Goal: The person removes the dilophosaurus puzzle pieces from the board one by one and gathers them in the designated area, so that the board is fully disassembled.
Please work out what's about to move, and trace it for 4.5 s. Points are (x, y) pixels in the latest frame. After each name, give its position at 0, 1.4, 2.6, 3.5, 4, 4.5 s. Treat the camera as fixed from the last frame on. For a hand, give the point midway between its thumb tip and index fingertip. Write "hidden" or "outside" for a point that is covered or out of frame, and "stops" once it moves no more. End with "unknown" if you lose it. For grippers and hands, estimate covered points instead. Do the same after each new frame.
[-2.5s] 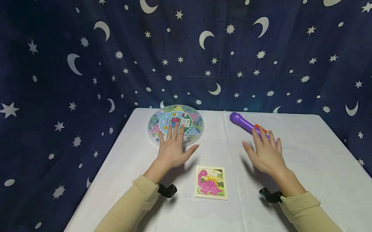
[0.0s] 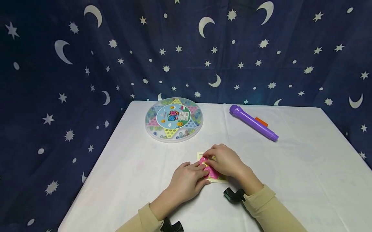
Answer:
dinosaur puzzle board: (212, 168) (207, 164) (202, 156) stops
puzzle piece with pink dinosaur head: (202, 159) (199, 155) (206, 146) (223, 144) stops
left hand: (211, 178) (206, 174) (201, 165) (198, 162) stops
right hand: (206, 161) (200, 155) (209, 145) (227, 142) (227, 142) (233, 135)

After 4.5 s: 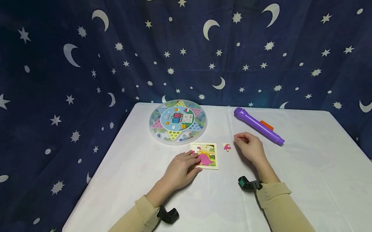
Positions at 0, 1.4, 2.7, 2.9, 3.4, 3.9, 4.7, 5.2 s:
right hand: (237, 138) (208, 149) (202, 150) (202, 150) (202, 151) (203, 147) stops

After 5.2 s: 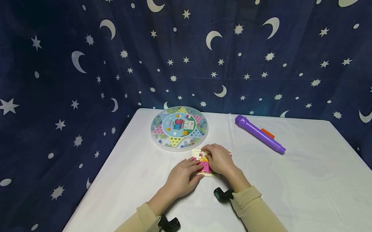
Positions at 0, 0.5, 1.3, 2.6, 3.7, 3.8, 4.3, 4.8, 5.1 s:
white puzzle piece with pink tip: (203, 155) (203, 154) (203, 156) (240, 154) stops
right hand: (205, 154) (206, 153) (205, 156) (244, 152) (239, 147) (237, 146) (224, 148) (214, 153) (212, 154)

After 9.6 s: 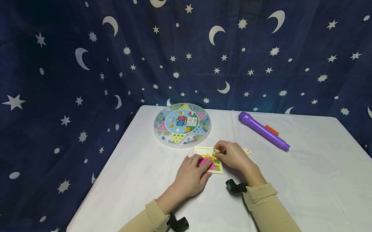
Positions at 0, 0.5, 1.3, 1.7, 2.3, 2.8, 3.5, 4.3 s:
green and white puzzle piece: (217, 151) (221, 146) (259, 150) (262, 152) stops
left hand: (213, 168) (213, 168) (213, 169) (210, 169) (207, 170) (205, 170) stops
right hand: (216, 154) (222, 147) (262, 149) (266, 153) (267, 154) (259, 148) (211, 154) (201, 159)

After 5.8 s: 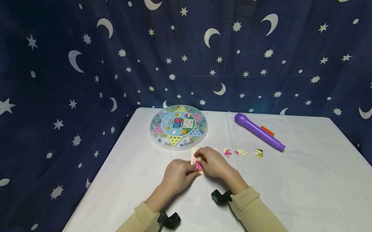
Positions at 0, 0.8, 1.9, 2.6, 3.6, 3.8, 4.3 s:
mostly pink puzzle piece: (196, 159) (197, 158) (224, 156) (228, 159) (228, 163) (228, 163) hidden
right hand: (198, 160) (198, 160) (226, 155) (232, 159) (225, 156) (218, 156) (205, 158)

